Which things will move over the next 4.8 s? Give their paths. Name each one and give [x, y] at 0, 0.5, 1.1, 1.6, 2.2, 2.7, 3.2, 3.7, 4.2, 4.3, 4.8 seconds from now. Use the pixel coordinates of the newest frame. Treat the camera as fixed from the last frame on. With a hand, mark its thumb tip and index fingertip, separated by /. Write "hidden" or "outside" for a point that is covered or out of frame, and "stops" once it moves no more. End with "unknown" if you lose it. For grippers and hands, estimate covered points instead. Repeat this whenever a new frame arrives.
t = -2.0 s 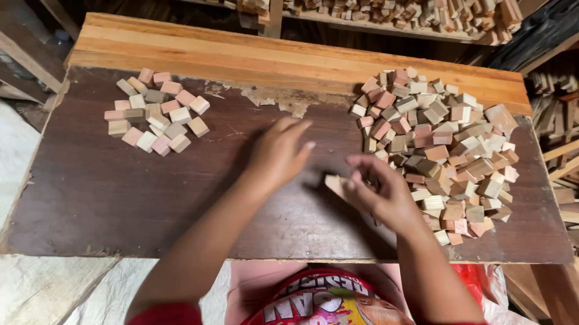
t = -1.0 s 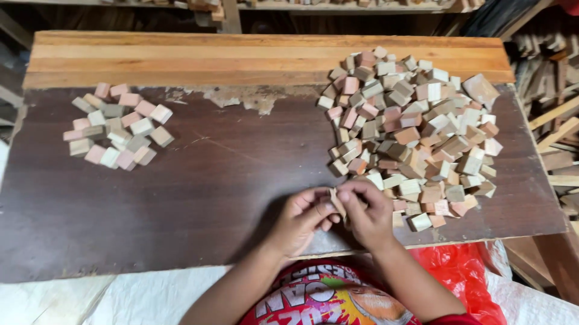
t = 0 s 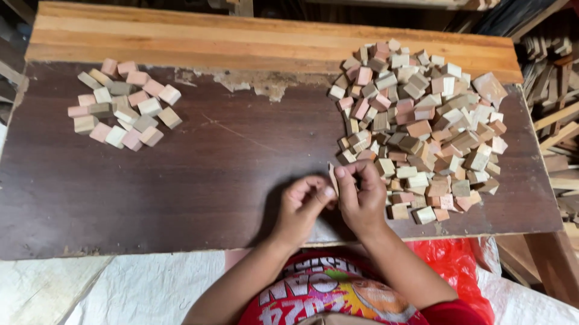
worn brown sandpaper piece: [333, 179] [340, 177] [394, 134] [394, 134] [394, 134] [394, 134] [394, 134] [390, 130] [514, 152] [516, 155] [497, 143]
folded sandpaper with pale backing: [489, 89] [489, 89] [489, 89] [515, 64] [322, 168] [323, 174] [321, 167] hidden hidden hidden [341, 177]
pink wooden block: hidden hidden [352, 150] [341, 154] [316, 179] [310, 175] [321, 184] [324, 173] [323, 182] [324, 180] [327, 186]
left hand: [331, 189]/[332, 185] [338, 187]/[339, 179] [354, 156]/[352, 142] [342, 158]/[341, 143] [320, 182]/[316, 166] [316, 178]/[313, 164] [324, 185]/[323, 171] [321, 178]/[320, 163] [326, 189]/[321, 170] [326, 188]/[322, 173] [332, 191]/[327, 176]
right hand: [343, 169]/[345, 172] [344, 171]/[348, 174] [478, 61]/[488, 58] [545, 55]/[544, 57] [338, 186]/[325, 171] [336, 189]/[326, 172] [336, 185]/[325, 171] [387, 162]/[379, 156] [507, 164]/[513, 152] [517, 167]/[521, 158] [354, 194]/[342, 186]

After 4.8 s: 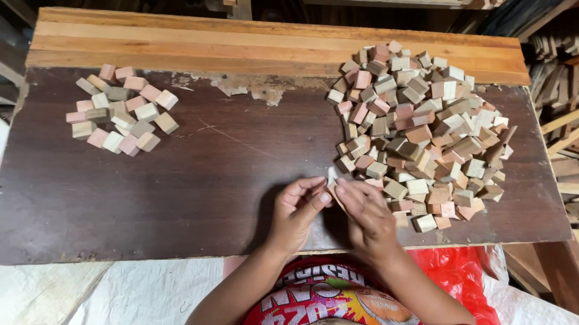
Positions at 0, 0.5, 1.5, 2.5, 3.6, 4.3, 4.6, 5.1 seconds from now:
folded sandpaper with pale backing: [333, 183] [307, 175] [332, 173] [336, 187] [319, 194] [306, 200] [307, 201] [316, 198]
pink wooden block: [321, 190] [305, 190] [297, 194] [297, 196] [308, 201] [304, 204] [302, 205] [299, 207]
left hand: [326, 196]/[322, 181] [309, 191]/[306, 179] [303, 201]/[293, 186] [301, 205]/[297, 185] [310, 206]/[308, 192] [309, 211]/[303, 205] [307, 217]/[303, 205] [306, 216]/[301, 203]
right hand: [348, 199]/[336, 192] [322, 192]/[309, 180] [338, 194]/[328, 169] [342, 179]/[336, 166] [321, 179]/[326, 190] [311, 182]/[320, 187] [311, 189]/[324, 188] [321, 177]/[324, 188]

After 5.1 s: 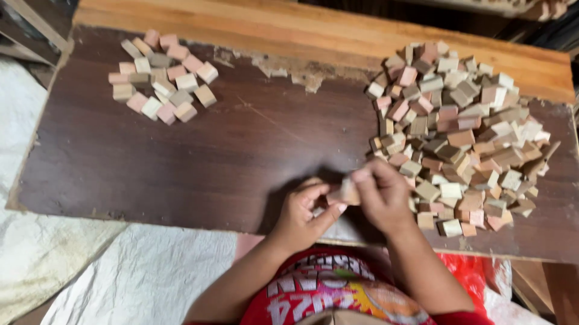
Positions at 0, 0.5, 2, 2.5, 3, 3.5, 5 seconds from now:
folded sandpaper with pale backing: [349, 190] [348, 181] [351, 178] [339, 206] [338, 186] [331, 195] [346, 176]
left hand: [342, 206]/[338, 192] [343, 207]/[341, 195] [341, 215]/[337, 202] [335, 197]/[342, 198] [342, 209]/[336, 197] [337, 208]/[327, 194] [333, 208]/[322, 186]
right hand: [359, 169]/[360, 181] [353, 168]/[357, 177] [354, 176]/[367, 172] [349, 192]/[360, 190] [344, 173]/[355, 169] [338, 180]/[349, 179] [354, 165]/[358, 163]

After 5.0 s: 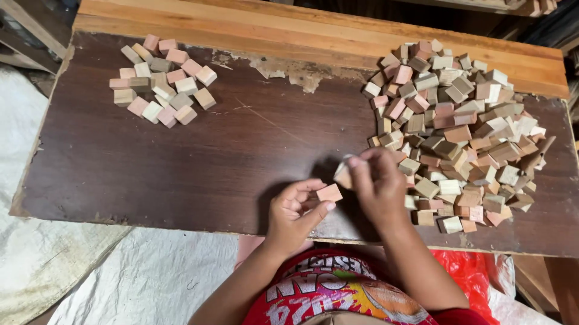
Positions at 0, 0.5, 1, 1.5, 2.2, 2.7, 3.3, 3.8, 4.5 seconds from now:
folded sandpaper with pale backing: [344, 172] [331, 188] [338, 188] [341, 200] [325, 204] [351, 189] [323, 201] [343, 186] [325, 204]
pink wooden block: [329, 193] [327, 193] [325, 193] [321, 191] [322, 192] [322, 193] [322, 194] [322, 194] [313, 204]
left hand: [332, 205]/[321, 184] [335, 207]/[327, 189] [338, 200]/[333, 186] [322, 197]/[319, 179] [335, 210]/[326, 191] [329, 206]/[324, 186] [334, 210]/[325, 188] [326, 203]/[322, 184] [318, 194]/[322, 180]
right hand: [351, 162]/[355, 160] [333, 174]/[341, 170] [351, 171]/[353, 171] [355, 183]/[357, 184] [328, 186]/[336, 182] [353, 173]/[352, 176] [336, 183]/[342, 183] [348, 170]/[351, 173] [333, 184]/[338, 184]

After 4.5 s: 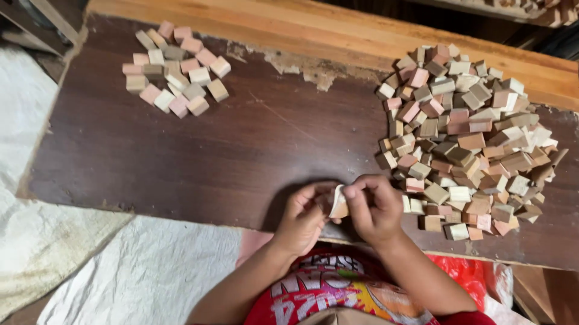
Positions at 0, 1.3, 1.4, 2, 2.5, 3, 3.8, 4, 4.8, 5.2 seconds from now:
folded sandpaper with pale backing: [338, 202] [459, 128] [479, 152] [458, 177] [385, 183] [380, 179] [380, 175] [373, 183] [385, 158] [392, 161]
pink wooden block: [325, 202] [212, 108] stops
cream wooden block: [402, 142] hidden hidden [397, 163] [363, 176] [369, 196] [364, 191] [357, 177] [366, 195] [363, 193]
left hand: [331, 192]/[335, 179] [371, 151]/[382, 131] [384, 148]/[418, 131] [397, 162]/[401, 144] [362, 179]/[365, 162] [365, 186]/[370, 174] [362, 183]/[365, 167] [357, 179]/[360, 165] [358, 192]/[363, 177] [361, 193]/[362, 176]
right hand: [348, 183]/[353, 184] [428, 150]/[467, 103] [442, 169]/[493, 123] [448, 181]/[453, 166] [381, 194]/[383, 178] [377, 192]/[382, 183] [381, 192]/[380, 183] [372, 196]/[373, 186] [388, 171]/[387, 165] [385, 178]/[385, 168]

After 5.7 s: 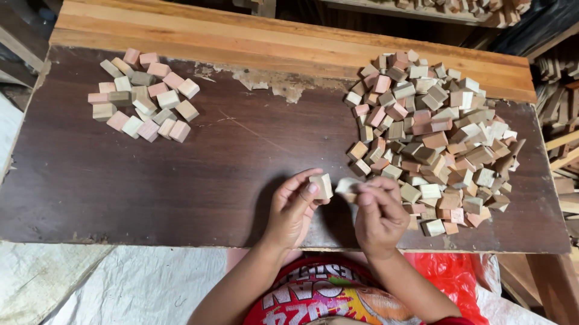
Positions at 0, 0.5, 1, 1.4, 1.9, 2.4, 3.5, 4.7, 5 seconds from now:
folded sandpaper with pale backing: [348, 188] [365, 181] [331, 197] [327, 184] [329, 188] [348, 173] [342, 184] stops
cream wooden block: [320, 187] [326, 192] [311, 183] [317, 198] [315, 200] [323, 203] [325, 205] stops
left hand: [316, 186]/[318, 169] [323, 195]/[322, 176] [307, 183]/[308, 165] [327, 201]/[319, 194] [322, 200]/[314, 193] [325, 208]/[320, 198] [331, 213]/[324, 198] stops
right hand: [368, 193]/[366, 184] [360, 197]/[357, 191] [334, 206]/[336, 196] [327, 197]/[328, 193] [336, 192]/[336, 190] [344, 186]/[344, 185] [345, 199]/[343, 195] [349, 197]/[343, 192] [349, 194]/[346, 190]

